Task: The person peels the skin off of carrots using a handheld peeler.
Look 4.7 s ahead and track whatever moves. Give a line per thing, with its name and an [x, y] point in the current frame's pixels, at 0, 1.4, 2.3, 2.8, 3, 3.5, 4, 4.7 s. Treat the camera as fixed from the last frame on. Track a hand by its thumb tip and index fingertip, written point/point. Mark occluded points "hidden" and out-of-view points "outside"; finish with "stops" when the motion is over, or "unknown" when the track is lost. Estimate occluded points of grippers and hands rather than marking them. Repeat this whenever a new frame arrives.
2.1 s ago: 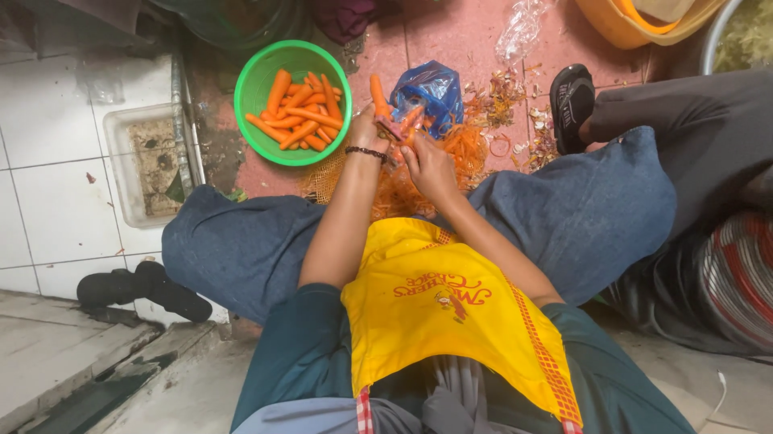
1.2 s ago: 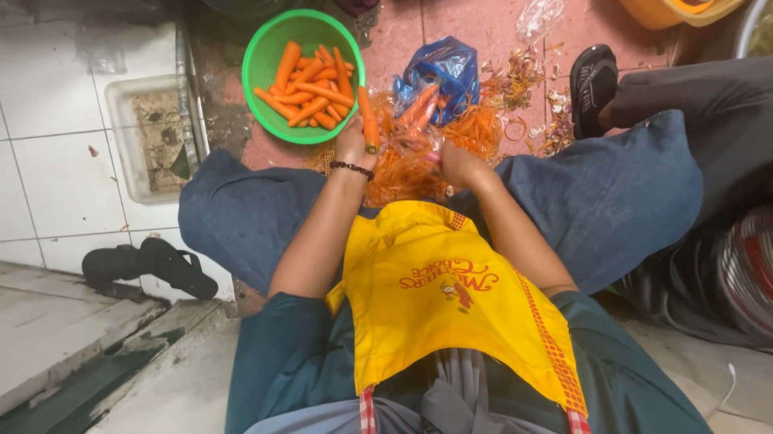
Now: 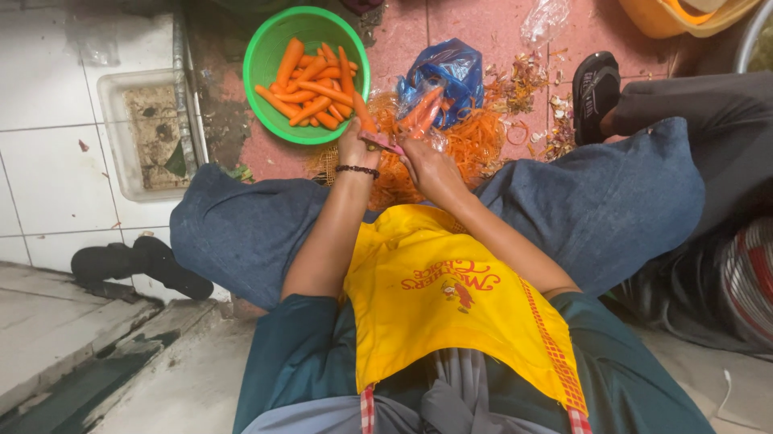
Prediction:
pink handheld peeler: [389, 146] [388, 149] [387, 149] [467, 73] [403, 127] [444, 82] [383, 148] [384, 148]
long carrot: [364, 117] [370, 109] [363, 105] [416, 124] [376, 107] [413, 127] [366, 103] [367, 102]
left hand: [353, 118]/[363, 117] [360, 107]/[372, 105] [349, 106]/[364, 105] [401, 125]/[420, 114] [363, 108]/[377, 101] [396, 125]/[409, 114] [351, 108]/[364, 102] [353, 108]/[365, 94]
right hand: [401, 159]/[402, 148] [398, 161]/[399, 151] [395, 158]/[399, 152] [466, 94]/[467, 94] [412, 139]/[413, 132] [447, 104]/[451, 102] [395, 159]/[397, 146] [395, 161]/[397, 147]

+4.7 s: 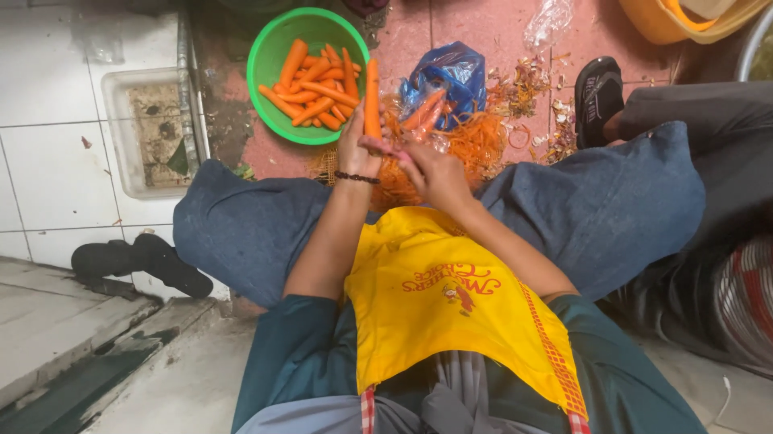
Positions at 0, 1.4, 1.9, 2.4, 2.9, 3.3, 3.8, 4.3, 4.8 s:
pink handheld peeler: [389, 149] [454, 81] [403, 137] [405, 133] [417, 126] [434, 121] [437, 105] [393, 152] [483, 72]
long carrot: [372, 104] [406, 116] [386, 108] [384, 106] [397, 110] [386, 106] [406, 121] [370, 102] [426, 136]
left hand: [358, 109]/[370, 95] [395, 121]/[412, 111] [366, 111]/[382, 110] [371, 109]/[387, 104] [380, 115]/[395, 113] [376, 108]/[397, 111] [390, 122]/[403, 117] [357, 108]/[374, 106] [416, 135]/[432, 126]
right hand: [400, 163]/[402, 148] [461, 100]/[464, 102] [409, 149]/[411, 140] [416, 145]/[417, 138] [425, 139]/[426, 130] [435, 127]/[436, 124] [442, 119]/[444, 112] [405, 166]/[408, 153] [479, 94]/[484, 94]

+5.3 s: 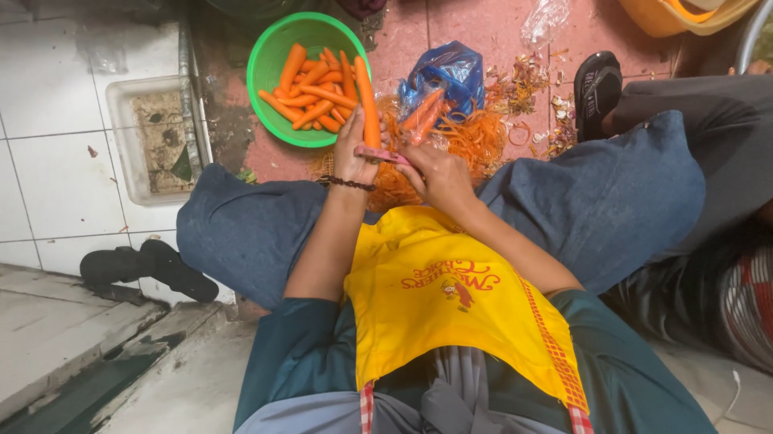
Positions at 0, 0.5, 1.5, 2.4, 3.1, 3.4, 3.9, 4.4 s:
pink handheld peeler: [386, 157] [463, 74] [398, 134] [411, 124] [465, 73] [389, 158] [490, 72] [475, 78]
long carrot: [368, 106] [406, 122] [373, 110] [381, 117] [411, 131] [371, 110] [418, 138] [414, 135]
left hand: [356, 109]/[369, 105] [396, 122]/[415, 109] [361, 110]/[380, 112] [370, 113]/[389, 111] [400, 127]/[418, 120] [360, 114]/[375, 114] [410, 141]/[424, 125] [411, 146]/[416, 123]
right hand: [399, 167]/[404, 158] [468, 94]/[476, 88] [410, 146]/[412, 139] [420, 135]/[422, 129] [466, 90]/[470, 91] [400, 171]/[404, 159] [486, 88]/[492, 90] [474, 100]/[478, 101]

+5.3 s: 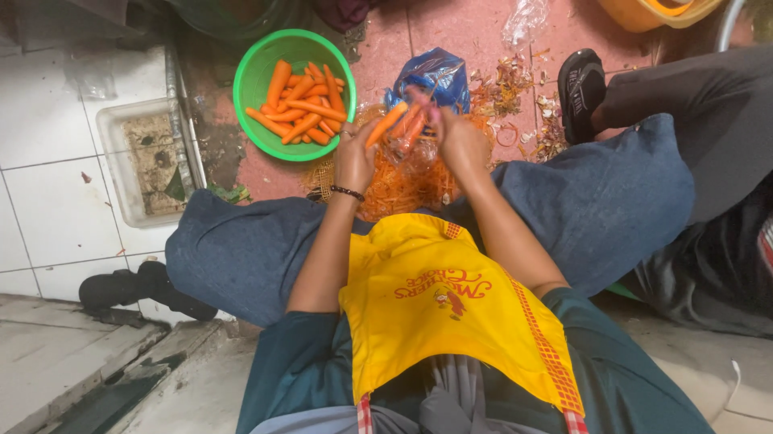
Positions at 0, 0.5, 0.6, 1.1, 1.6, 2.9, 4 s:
pink handheld peeler: [426, 105] [448, 100] [447, 99] [441, 113] [431, 105] [395, 114] [414, 90]
long carrot: [383, 127] [339, 111] [318, 110] [282, 78] stops
short carrot: [406, 121] [406, 121] [406, 121] [411, 106] [387, 112] [380, 114] [379, 142]
left hand: [373, 148]/[376, 118] [345, 136]/[335, 101] [336, 130]/[330, 113] [411, 115]/[402, 114] [391, 128]/[387, 116] [374, 103]/[388, 104] [371, 128]/[388, 122]
right hand: [432, 115]/[437, 115] [453, 114]/[460, 111] [451, 114]/[459, 112] [449, 128]/[457, 125] [434, 118]/[441, 113] [404, 125]/[408, 121] [419, 101]/[426, 99]

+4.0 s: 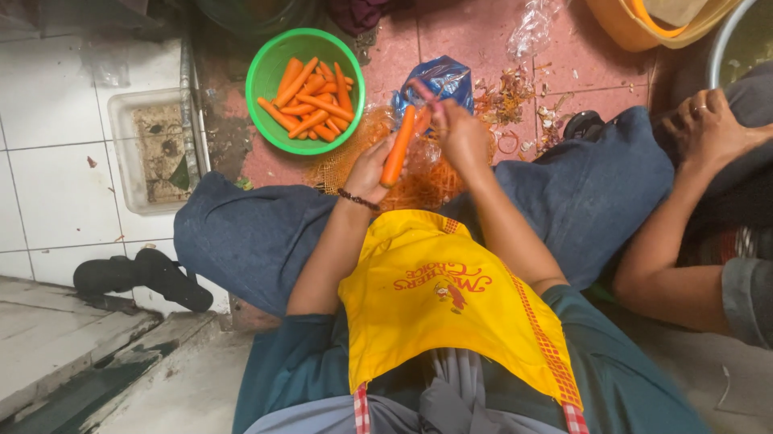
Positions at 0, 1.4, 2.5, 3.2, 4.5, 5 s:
pink handheld peeler: [430, 100] [406, 142] [402, 145] [401, 143] [410, 135] [408, 138]
short carrot: [399, 146] [382, 130] stops
left hand: [386, 135]/[402, 130] [369, 119]/[383, 118] [364, 123]/[374, 118] stops
right hand: [435, 111]/[441, 109] [413, 155]/[417, 151] [410, 157]/[416, 151] [409, 156]/[415, 150] [414, 149]/[418, 144] [414, 152]/[419, 144]

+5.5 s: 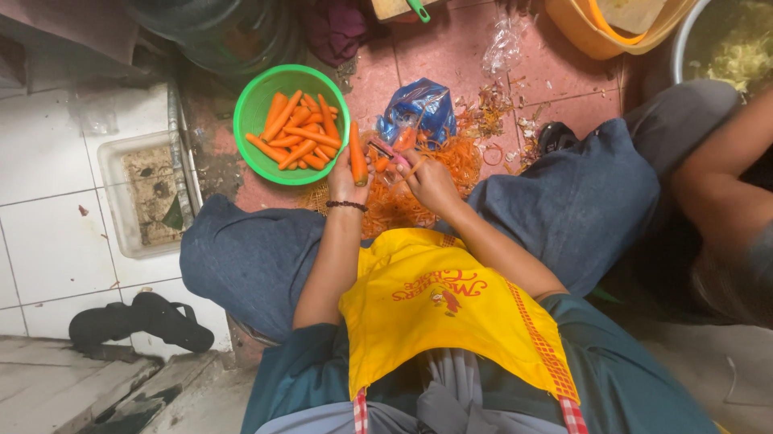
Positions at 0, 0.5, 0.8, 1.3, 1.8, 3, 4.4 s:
pink handheld peeler: [391, 154] [384, 160] [370, 173] [371, 172] [424, 118] [378, 167] [378, 163]
short carrot: [358, 153] [354, 148] [346, 147] [351, 148] [391, 157] [366, 153] [366, 159]
left hand: [345, 141]/[357, 135] [340, 142]/[355, 140] [334, 144]/[345, 139] [342, 147]/[342, 133] [382, 156]/[394, 142] [350, 150]/[357, 138] [357, 155]/[363, 139]
right hand: [399, 165]/[402, 160] [392, 169]/[391, 160] [380, 185]/[384, 177] [383, 183]/[386, 174] [431, 134]/[436, 132] [390, 177]/[393, 170] [392, 174]/[389, 162]

